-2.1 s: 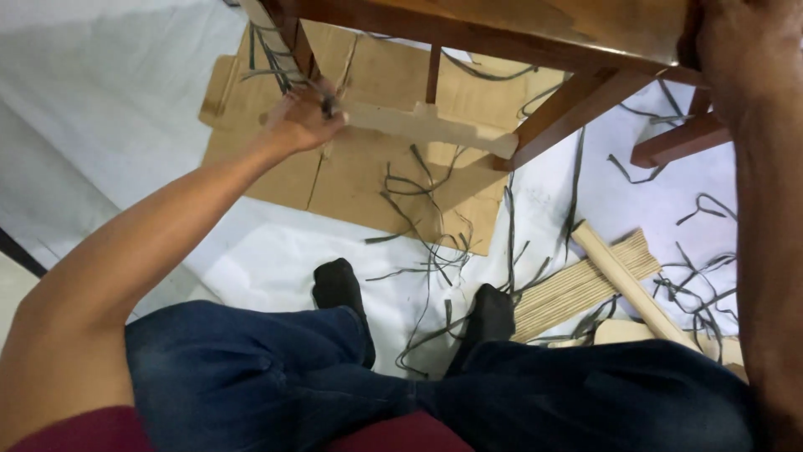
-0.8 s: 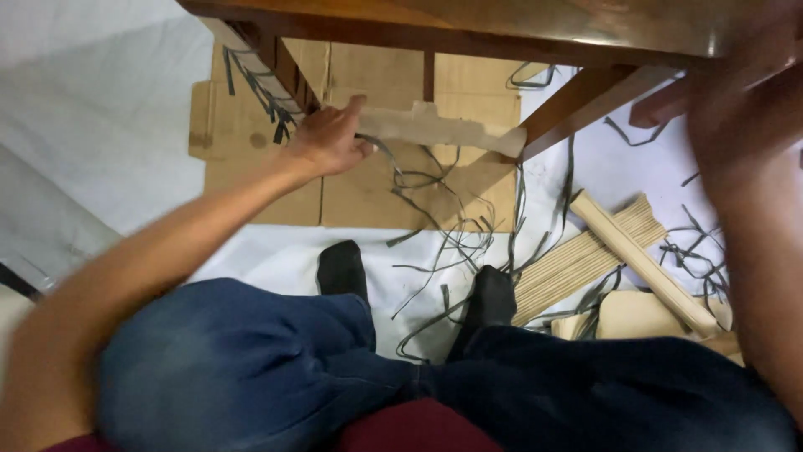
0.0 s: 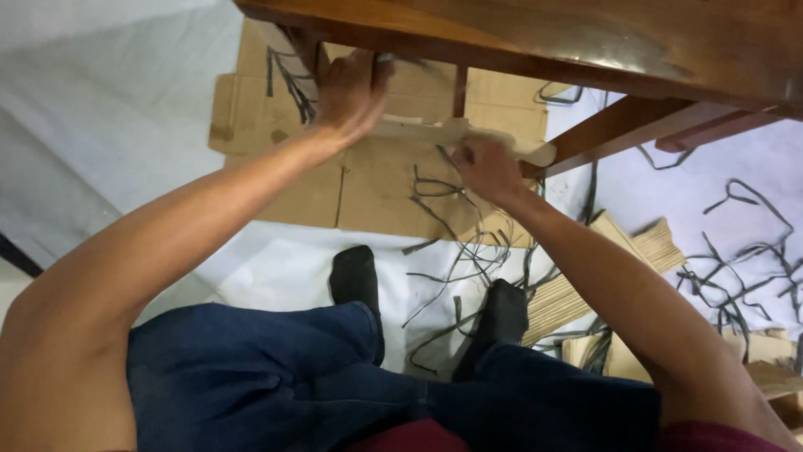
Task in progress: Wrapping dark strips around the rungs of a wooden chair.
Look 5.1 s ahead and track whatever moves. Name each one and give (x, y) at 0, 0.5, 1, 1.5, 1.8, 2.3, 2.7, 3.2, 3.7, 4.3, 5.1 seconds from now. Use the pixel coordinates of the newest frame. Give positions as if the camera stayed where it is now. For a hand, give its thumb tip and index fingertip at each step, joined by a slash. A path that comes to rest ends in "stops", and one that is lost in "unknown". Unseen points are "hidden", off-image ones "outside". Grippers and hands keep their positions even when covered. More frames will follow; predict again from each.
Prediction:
dark strip: (399, 59) (398, 147) (401, 136) (418, 132) (416, 121) (414, 132) (416, 136) (421, 131) (425, 117) (429, 102) (419, 97)
left hand: (387, 64)/(387, 65) (394, 144)/(405, 121) (392, 116)/(401, 87) (407, 135)/(421, 101) (402, 123)/(421, 95) (415, 116)/(428, 93) (418, 98)/(427, 84) (437, 76)/(430, 80) (434, 93)/(422, 88) (434, 70)/(428, 75) (421, 58)/(418, 63)
right hand: (452, 155)/(462, 157) (457, 129)/(454, 148) (453, 128)/(455, 143) (456, 127)/(452, 142) (432, 128)/(436, 124) (407, 139)/(402, 146) (415, 150)/(404, 156) (420, 151)/(411, 151) (453, 110)/(447, 105) (425, 159)/(426, 164) (426, 84)/(430, 92)

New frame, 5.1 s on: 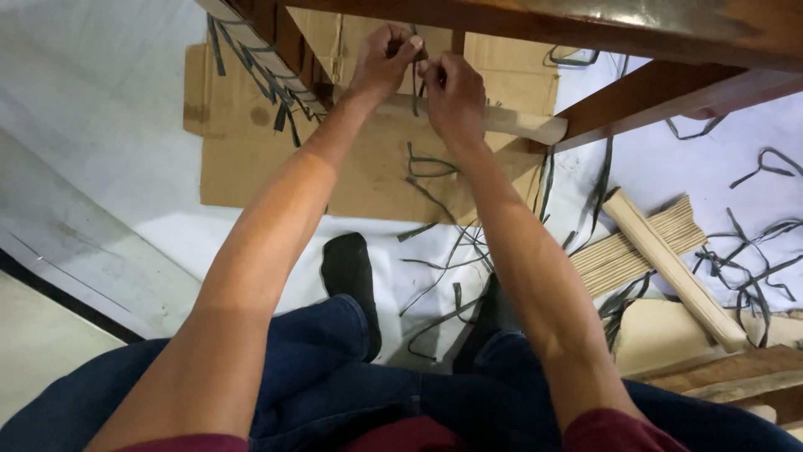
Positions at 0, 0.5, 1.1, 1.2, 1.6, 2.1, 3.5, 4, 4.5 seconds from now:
dark strip: (415, 82) (429, 83) (418, 102) (417, 100) (420, 108) (433, 93) (423, 90) (423, 94) (428, 94)
left hand: (417, 38)/(414, 44) (425, 70)/(422, 66) (426, 76)/(409, 82) (428, 71)/(412, 77) (416, 86)/(411, 90) (445, 65)/(438, 77) (425, 66)/(416, 67) (414, 104)/(411, 88) (420, 105)/(417, 77)
right hand: (423, 67)/(427, 76) (454, 28)/(460, 24) (416, 153)/(404, 158) (417, 151)/(405, 157) (435, 109)/(427, 122) (436, 126)/(426, 133) (425, 80)/(425, 98) (429, 83)/(424, 98) (431, 108)/(433, 103)

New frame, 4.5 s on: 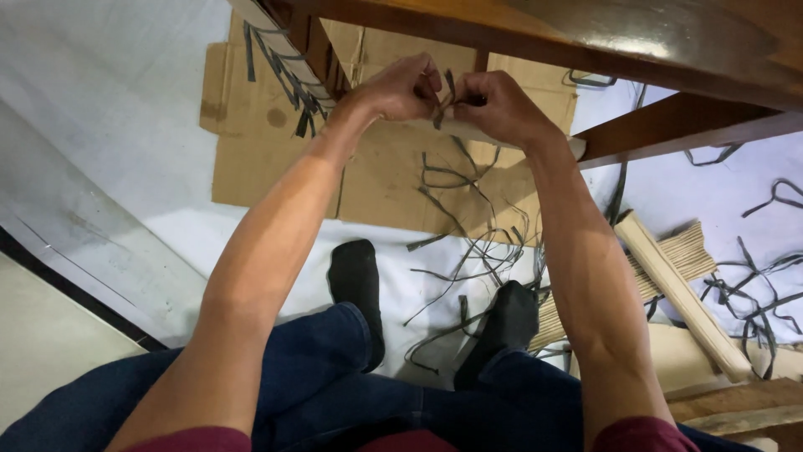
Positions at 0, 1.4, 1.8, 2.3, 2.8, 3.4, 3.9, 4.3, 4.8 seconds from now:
dark strip: (444, 100) (449, 96) (441, 112) (443, 111) (445, 113) (444, 111) (436, 114) (439, 120) (441, 120)
left hand: (435, 111)/(433, 84) (441, 125)/(440, 98) (436, 113)/(431, 89) (439, 98)/(430, 99) (417, 130)/(422, 134) (423, 122)/(427, 120) (435, 96)/(427, 100) (430, 106)/(432, 99) (436, 113)/(437, 103)
right hand: (447, 115)/(449, 109) (452, 104)/(450, 108) (451, 107)/(454, 100) (449, 93)/(453, 87) (456, 84)/(463, 84) (452, 83)/(458, 83) (443, 112)/(443, 107) stops

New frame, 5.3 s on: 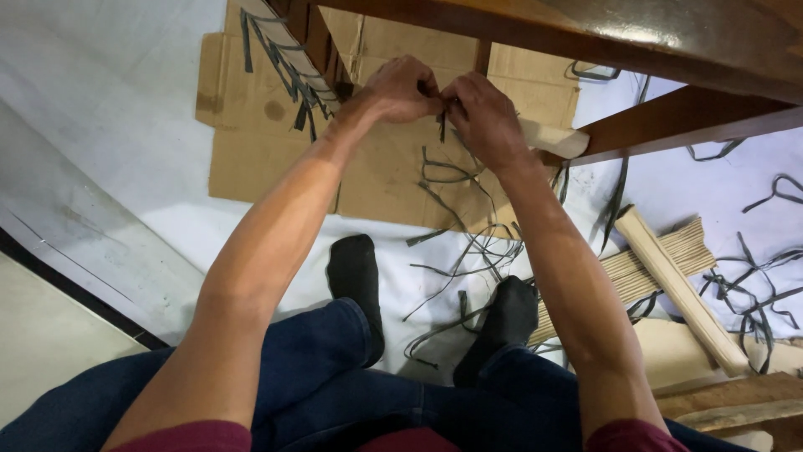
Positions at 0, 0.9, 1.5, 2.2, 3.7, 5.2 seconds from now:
dark strip: (428, 235) (428, 235) (428, 235) (428, 235) (399, 126) (398, 97)
left hand: (441, 107)/(430, 101) (438, 97)/(433, 92) (436, 82)/(423, 84) (387, 145)/(406, 116) (408, 99)/(399, 94) (402, 81)/(394, 77)
right hand: (448, 108)/(450, 97) (446, 107)/(456, 101) (453, 141)/(459, 139) (461, 184)/(475, 187) (396, 133)/(394, 139) (409, 94)/(407, 89)

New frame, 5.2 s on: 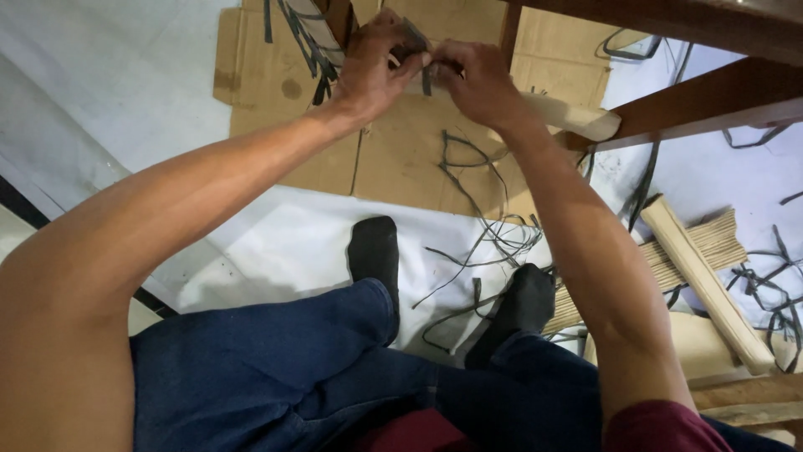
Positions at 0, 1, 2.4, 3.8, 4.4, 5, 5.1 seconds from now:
dark strip: (424, 65) (431, 75) (433, 82) (430, 79) (429, 79) (427, 71) (428, 84)
left hand: (427, 54)/(418, 50) (415, 84)/(415, 89) (423, 79)/(434, 73) (412, 127)/(408, 126) (429, 47)/(419, 51) (420, 75)/(421, 61) (422, 79)/(419, 60)

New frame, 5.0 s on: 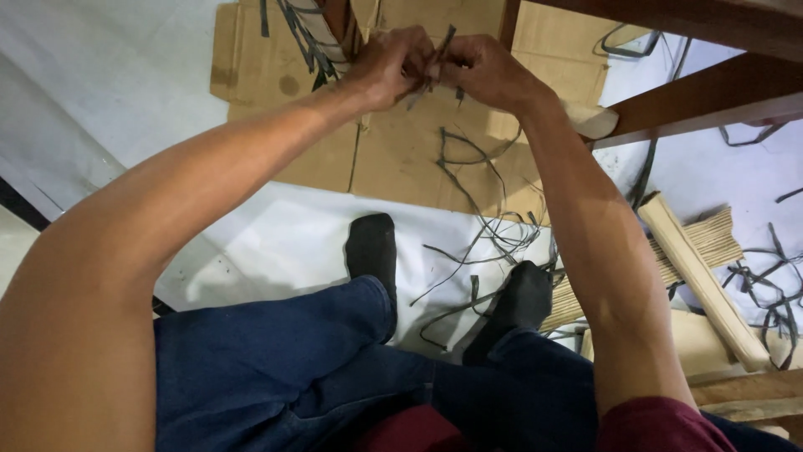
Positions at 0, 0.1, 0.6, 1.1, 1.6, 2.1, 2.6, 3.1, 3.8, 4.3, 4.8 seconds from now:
dark strip: (467, 193) (467, 193) (467, 193) (467, 193) (467, 193) (467, 193) (467, 193) (467, 193) (444, 173) (416, 156) (406, 102)
left hand: (426, 73)/(427, 58) (427, 77)/(425, 58) (429, 75)/(419, 48) (424, 63)/(430, 58) (428, 54)/(421, 45) (431, 45)/(421, 38) (397, 93)/(401, 62) (389, 151)/(399, 127) (377, 89)/(395, 57) (376, 82)/(396, 55) (421, 64)/(416, 67)
right hand: (434, 73)/(432, 74) (434, 77)/(433, 74) (435, 75)/(437, 64) (435, 66)/(453, 59) (438, 76)/(453, 69) (445, 99)/(455, 88) (459, 138)/(459, 127) (486, 186)/(498, 192) (444, 185)/(442, 178) (421, 147)/(415, 151) (408, 102)/(402, 97)

